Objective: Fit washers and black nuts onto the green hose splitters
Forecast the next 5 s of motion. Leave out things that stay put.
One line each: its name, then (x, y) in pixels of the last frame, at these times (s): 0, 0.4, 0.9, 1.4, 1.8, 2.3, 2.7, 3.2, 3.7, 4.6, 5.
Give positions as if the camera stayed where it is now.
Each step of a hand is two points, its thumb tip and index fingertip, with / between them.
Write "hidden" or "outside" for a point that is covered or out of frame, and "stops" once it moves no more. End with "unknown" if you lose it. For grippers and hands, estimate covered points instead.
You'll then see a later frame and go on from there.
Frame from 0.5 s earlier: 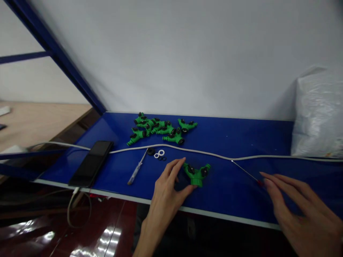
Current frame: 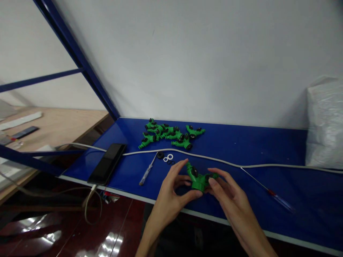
green Y-shaped hose splitter: (200, 181) (179, 181) (167, 181) (184, 164) (199, 155) (197, 151) (197, 149) (195, 148) (195, 149) (198, 147) (196, 157)
small black O-ring: (173, 162) (179, 159) (187, 155) (197, 150) (205, 141) (203, 142) (202, 142) (201, 142) (199, 144) (198, 148) (198, 151)
left hand: (199, 192)/(188, 162) (173, 177)/(170, 165) (162, 179)/(160, 168) (185, 147)/(189, 151) (199, 139)/(203, 146) (202, 142)/(202, 152) (199, 141)/(202, 151) (197, 139)/(198, 151) (195, 138)/(197, 151) (203, 140)/(205, 145) (209, 164)/(203, 149)
right hand: (209, 178)/(208, 170) (183, 186)/(184, 179) (172, 165)/(170, 163) (195, 146)/(197, 149) (206, 139)/(207, 143) (205, 142)/(203, 142) (205, 141)/(206, 143) (204, 142)/(205, 145) (201, 142)/(203, 146) (205, 139)/(202, 139) (208, 142)/(202, 144)

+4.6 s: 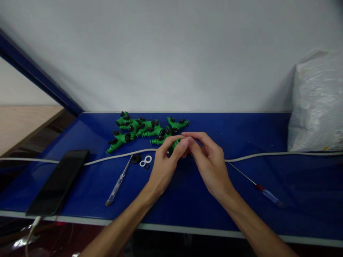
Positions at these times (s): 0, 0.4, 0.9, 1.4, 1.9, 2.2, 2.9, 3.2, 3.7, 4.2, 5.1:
green Y-shaped hose splitter: (178, 148) (176, 162) (146, 200) (149, 206) (179, 151) (181, 153) (184, 156) (181, 160) (181, 161) stops
small black O-ring: (178, 150) (178, 153) (143, 186) (134, 192) hidden hidden hidden hidden hidden hidden hidden
small black O-ring: (147, 166) (147, 166) (162, 159) (180, 151) (201, 141) (199, 142) (198, 152) (193, 157) stops
left hand: (184, 140)/(187, 144) (192, 171)/(184, 150) (160, 200)/(146, 172) (157, 202)/(143, 182) (189, 149)/(171, 148) (193, 154)/(179, 153) (193, 160)/(190, 151) (196, 159)/(195, 156) (195, 155)/(194, 170) (196, 157)/(195, 174) (191, 156)/(194, 164)
right hand: (186, 139)/(182, 138) (189, 144)/(182, 146) (150, 173)/(145, 174) (160, 169)/(157, 173) (201, 145)/(203, 142) (200, 145)/(200, 142) (198, 153)/(197, 151) (194, 159)/(188, 156) (196, 156)/(189, 154) (195, 159)/(193, 155) (192, 157)/(190, 156)

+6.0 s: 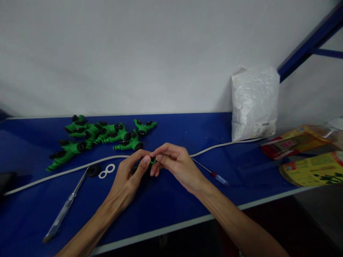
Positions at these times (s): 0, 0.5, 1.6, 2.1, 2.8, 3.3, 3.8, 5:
green Y-shaped hose splitter: (145, 164) (148, 164) (153, 162) (154, 157) (147, 201) (117, 230) (132, 172) (153, 150)
small black O-ring: (153, 160) (151, 161) (167, 146) (168, 143) (151, 172) (128, 193) hidden hidden
white washer: (110, 168) (110, 168) (110, 168) (110, 168) (110, 168) (111, 170) (159, 142) (156, 148)
left hand: (151, 155)/(156, 161) (151, 155)/(154, 166) (132, 139)/(153, 148) (139, 148)/(147, 139) (146, 190)/(156, 184) (107, 214)/(120, 197) (132, 153)/(141, 174) (160, 133)/(157, 156)
right hand: (153, 154)/(152, 157) (153, 156)/(149, 155) (163, 149)/(163, 146) (167, 142)/(168, 141) (157, 146)/(154, 158) (113, 175)/(107, 174) (157, 142)/(159, 142) (155, 149)/(155, 148)

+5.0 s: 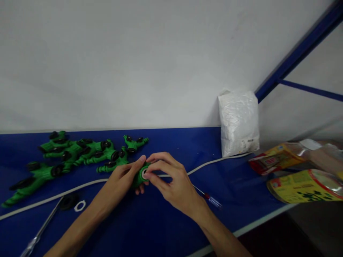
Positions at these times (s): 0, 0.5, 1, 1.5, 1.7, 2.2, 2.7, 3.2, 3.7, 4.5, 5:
green Y-shaped hose splitter: (141, 176) (142, 174) (145, 172) (144, 168) (144, 164) (145, 160) (144, 159) (145, 161) (147, 166) (143, 179) (140, 171)
left hand: (150, 157)/(146, 182) (147, 157)/(145, 175) (145, 159)/(147, 169) (143, 160)/(149, 158) (140, 157)/(148, 152) (142, 160)/(146, 151) (145, 165)/(144, 152) (147, 169)/(143, 154) (142, 161)/(146, 166) (146, 161)/(156, 173) unknown
right hand: (144, 176)/(145, 175) (139, 182)/(144, 162) (143, 178)/(144, 161) (143, 176)/(148, 160) (143, 173)/(152, 162) (147, 170)/(154, 159) (150, 164)/(152, 157) (152, 164)/(151, 155) (152, 165)/(153, 154) (139, 185)/(141, 162) (143, 175)/(148, 156)

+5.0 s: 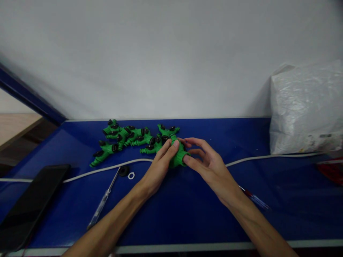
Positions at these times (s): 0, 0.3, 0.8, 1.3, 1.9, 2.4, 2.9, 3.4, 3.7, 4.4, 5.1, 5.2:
right hand: (182, 157)/(185, 141) (181, 157)/(179, 144) (181, 159)/(178, 150) (182, 156)/(179, 151) (184, 156)/(181, 154) (183, 156)/(180, 151) (184, 157)/(183, 154) (181, 160)/(183, 157) (182, 158)/(184, 157) (178, 162)/(176, 160) (186, 152)/(183, 152) (188, 151)/(185, 152)

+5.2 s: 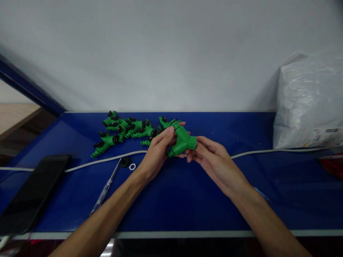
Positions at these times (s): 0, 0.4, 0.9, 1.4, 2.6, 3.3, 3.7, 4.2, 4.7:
green Y-shaped hose splitter: (182, 141) (182, 144) (179, 143) (138, 122) (170, 134) (175, 145) (178, 146) (175, 148) (176, 151)
white washer: hidden hidden (188, 143) (139, 116) (175, 131) hidden hidden hidden hidden
black threaded nut: (125, 162) (125, 162) (125, 162) hidden (196, 133) (185, 143) (189, 148) (186, 147) (185, 149)
left hand: (176, 127)/(185, 124) (184, 131)/(187, 128) (183, 133)/(187, 130) (130, 106)/(144, 103) (169, 121)/(174, 119) (178, 130)/(183, 138) (182, 132)/(185, 142) (179, 132)/(187, 144) (183, 136)/(188, 151)
right hand: (191, 142)/(188, 144) (193, 140)/(190, 143) (192, 141)/(191, 143) (151, 174)/(143, 169) (196, 136)/(197, 129) (187, 148)/(182, 139) (181, 153)/(191, 152) (185, 154)/(183, 143) (189, 151)/(182, 144)

